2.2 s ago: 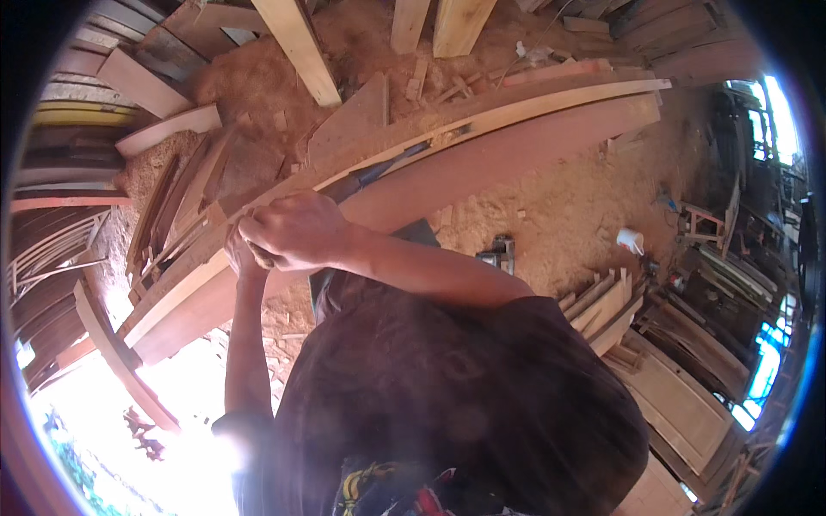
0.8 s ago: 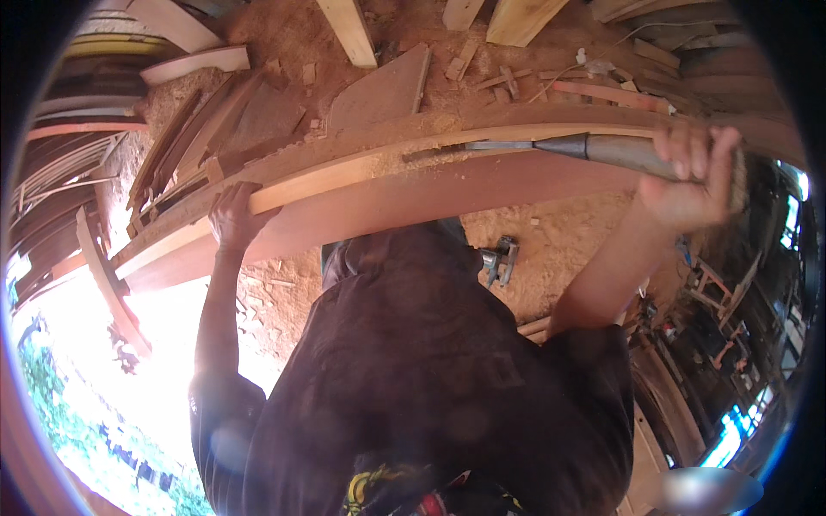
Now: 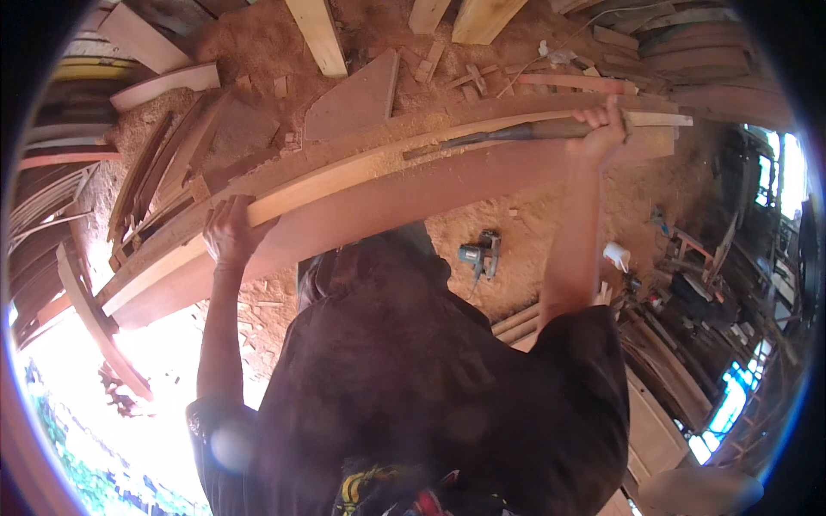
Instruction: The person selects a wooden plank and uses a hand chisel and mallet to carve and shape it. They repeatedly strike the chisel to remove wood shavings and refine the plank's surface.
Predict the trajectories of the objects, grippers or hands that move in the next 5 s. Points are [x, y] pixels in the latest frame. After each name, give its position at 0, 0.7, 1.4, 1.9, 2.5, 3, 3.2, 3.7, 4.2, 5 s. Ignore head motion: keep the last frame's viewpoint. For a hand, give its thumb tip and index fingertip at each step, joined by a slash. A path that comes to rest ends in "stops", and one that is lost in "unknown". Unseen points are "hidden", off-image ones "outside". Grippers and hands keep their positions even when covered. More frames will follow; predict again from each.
large chisel with a mushroomed wooden handle: [536, 130] [532, 136] [353, 188] [527, 174] [130, 211] [138, 202] hidden hidden hidden hidden
long yellowish mortised plank: [348, 172] [337, 175] [355, 159] [307, 187] [241, 210] [240, 213] [337, 173] [294, 197] [262, 193] [251, 176]
left hand: [274, 216]/[254, 205] [271, 213]/[251, 201] [259, 209]/[247, 198] [294, 214]/[268, 189] [305, 201]/[279, 175] [287, 198]/[270, 183] [285, 204]/[260, 190] [226, 246]/[229, 248] [215, 201]/[200, 232] [181, 198]/[131, 236]
right hand: [616, 95]/[609, 109] [648, 68]/[634, 98] [269, 183]/[286, 169] [716, 173]/[699, 123] [106, 205]/[108, 192] [129, 233]/[122, 208] [200, 201]/[191, 171] [429, 159]/[422, 122] [430, 155]/[426, 118] [449, 139]/[436, 103]

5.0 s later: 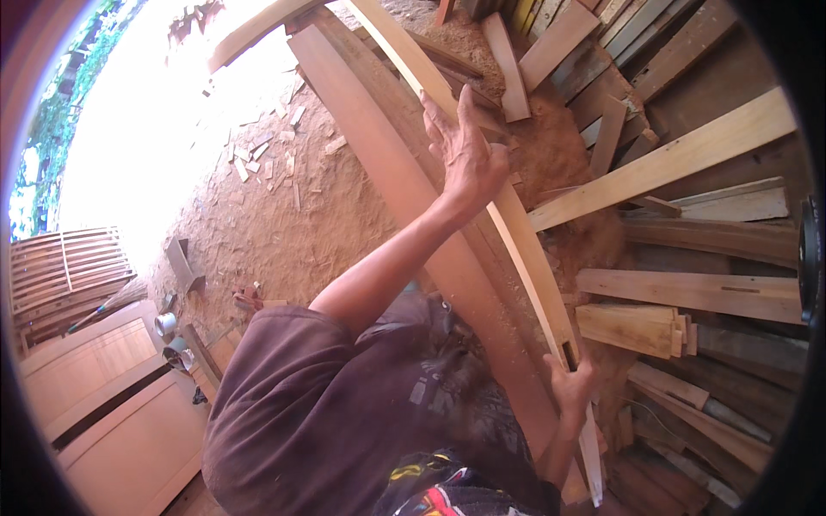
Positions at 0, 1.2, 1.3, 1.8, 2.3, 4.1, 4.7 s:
long yellowish mortised plank: [510, 219] [524, 321] [529, 326] [534, 332] [515, 350] [451, 358] [479, 340]
left hand: [492, 152]/[458, 91] [449, 219]/[490, 204] [455, 225]/[496, 212] [450, 252]/[485, 222] [481, 251]/[455, 242] [460, 316]/[406, 299] [481, 302]/[435, 286]
right hand: [546, 359]/[567, 341] [557, 405]/[561, 372] [564, 411]/[568, 380] [556, 422]/[568, 394] [574, 436]/[565, 427] [533, 318]/[525, 313] [520, 413]/[538, 383]

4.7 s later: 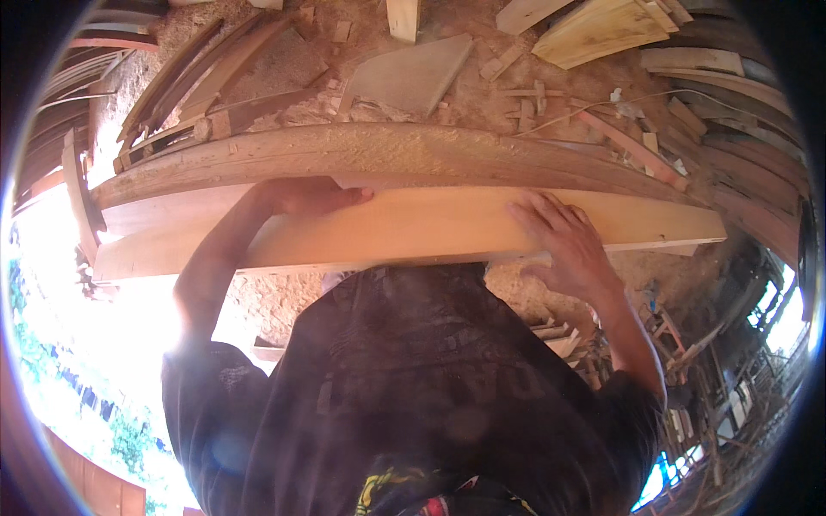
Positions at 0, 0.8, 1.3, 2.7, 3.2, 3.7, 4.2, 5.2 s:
long yellowish mortised plank: [413, 223] [398, 155] [330, 145] [294, 154] [252, 143] [203, 176] [232, 169] [370, 210]
long reddish-brown mortised plank: [194, 213] [194, 213] [343, 197] [288, 207] [195, 215] [180, 220] [208, 206] [359, 244]
left hand: [373, 195]/[343, 213] [249, 234]/[263, 235] [316, 199]/[319, 196] [294, 185]/[304, 182] [97, 214]/[104, 224] [104, 203]/[111, 207] [113, 193]/[103, 200] [199, 256]/[195, 225]
right hand: [531, 245]/[518, 202] [522, 176]/[512, 148] [512, 168]/[510, 128] [393, 214]/[371, 131] [336, 201]/[312, 118] [341, 199]/[314, 122] [324, 203]/[298, 136] [489, 235]/[479, 202]

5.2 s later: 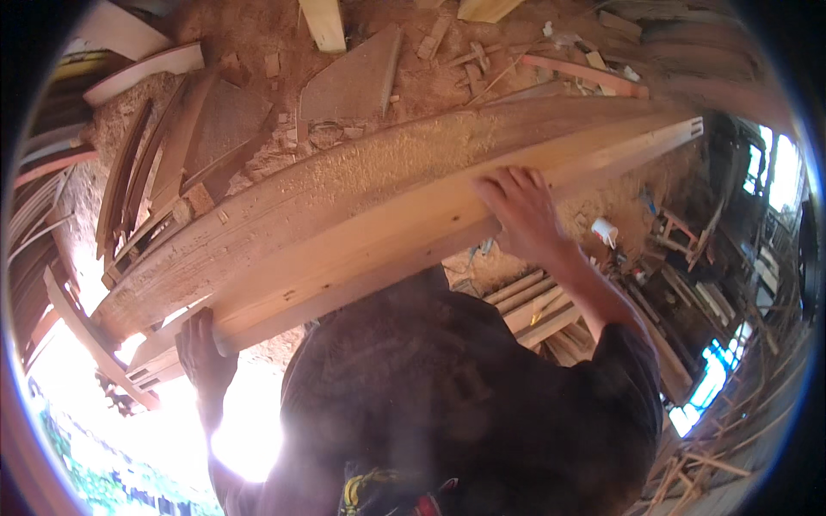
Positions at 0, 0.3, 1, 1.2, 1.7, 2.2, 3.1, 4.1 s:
long yellowish mortised plank: [381, 226] [372, 222] [288, 194] [273, 185] [202, 241] [202, 242] [184, 242] [180, 250]
long reddish-brown mortised plank: [394, 264] [382, 251] [310, 205] [303, 191] [239, 230] [245, 227] [218, 236] [216, 246]
left hand: [223, 333]/[207, 305] [225, 309]/[212, 282] [232, 255]/[211, 220] [218, 257]/[177, 224] [122, 295]/[124, 285] [141, 287]/[109, 289] [160, 290]/[137, 271] [149, 298]/[127, 285]
right hand: [499, 209]/[481, 182] [487, 201]/[467, 173] [499, 164]/[497, 112] [496, 145]/[490, 96] [366, 194]/[339, 134] [373, 197]/[339, 133] [300, 227]/[272, 179] [271, 237]/[246, 193]

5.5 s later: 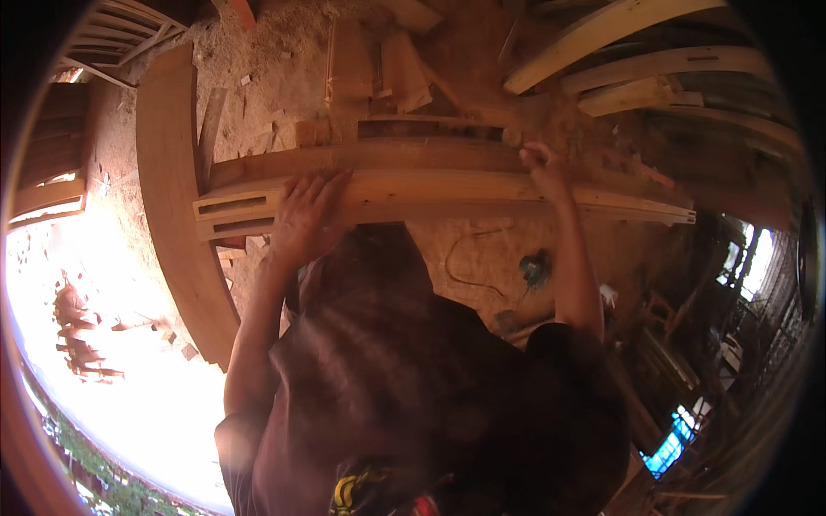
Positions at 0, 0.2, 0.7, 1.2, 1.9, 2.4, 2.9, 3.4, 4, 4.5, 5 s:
long yellowish mortised plank: [439, 186] [414, 189] [427, 202] stops
long reddish-brown mortised plank: [439, 210] [414, 214] [434, 221] stops
short wooden board with a tenon: [407, 71] [407, 71] [407, 71] [407, 71] [407, 71] [407, 71] [407, 71] [407, 71] [407, 71] [400, 71] [449, 59]
left hand: [349, 220]/[349, 168] [350, 223]/[348, 174] [401, 143]/[388, 134] [376, 154]/[369, 147] [393, 154]/[384, 142] [398, 153]/[383, 146] [393, 153]/[383, 148] [406, 149]/[386, 148] [398, 145]/[368, 146] [394, 154]/[373, 157] [400, 151]/[380, 150]
right hand: [522, 150]/[525, 145] [482, 153]/[485, 144] [441, 149]/[441, 140] [384, 151]/[381, 152] [401, 151]/[400, 137] [396, 158]/[389, 139] [401, 155]/[391, 137] [404, 154]/[397, 149] [422, 143]/[409, 140] [412, 99]/[404, 108] [468, 62]/[459, 75]

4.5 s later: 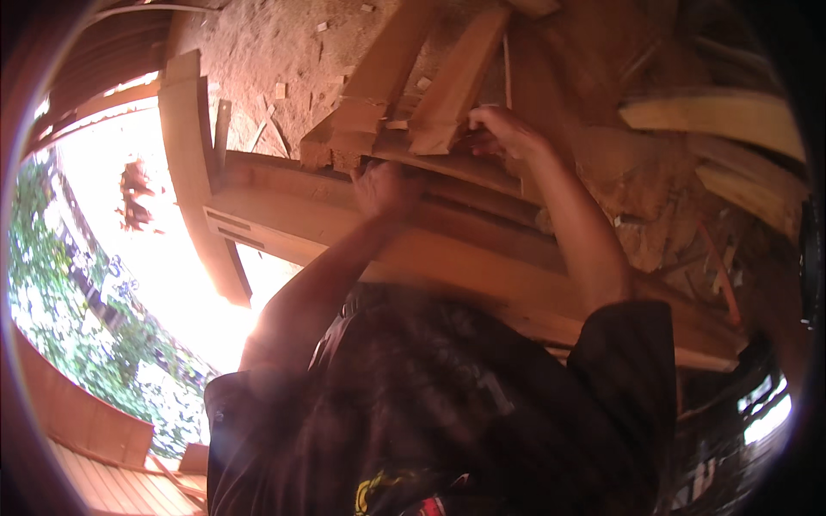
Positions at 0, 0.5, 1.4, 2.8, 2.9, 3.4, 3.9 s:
short wooden board with a tenon: [458, 80] [528, 80] stops
chisel with a black socket and frayed handle: hidden hidden hidden hidden hidden [373, 192] [332, 203]
left hand: [421, 179]/[401, 173] [426, 180]/[408, 170] [427, 181]/[410, 173] [426, 181]/[412, 176] [426, 189]/[414, 181] [377, 218]/[349, 191] [277, 215]/[314, 188]
right hand: [460, 121]/[457, 123] [548, 94]/[538, 102] [424, 150]/[429, 144] [432, 145]/[440, 139] [431, 149]/[438, 141] [394, 199]/[372, 168] [336, 193]/[329, 173]

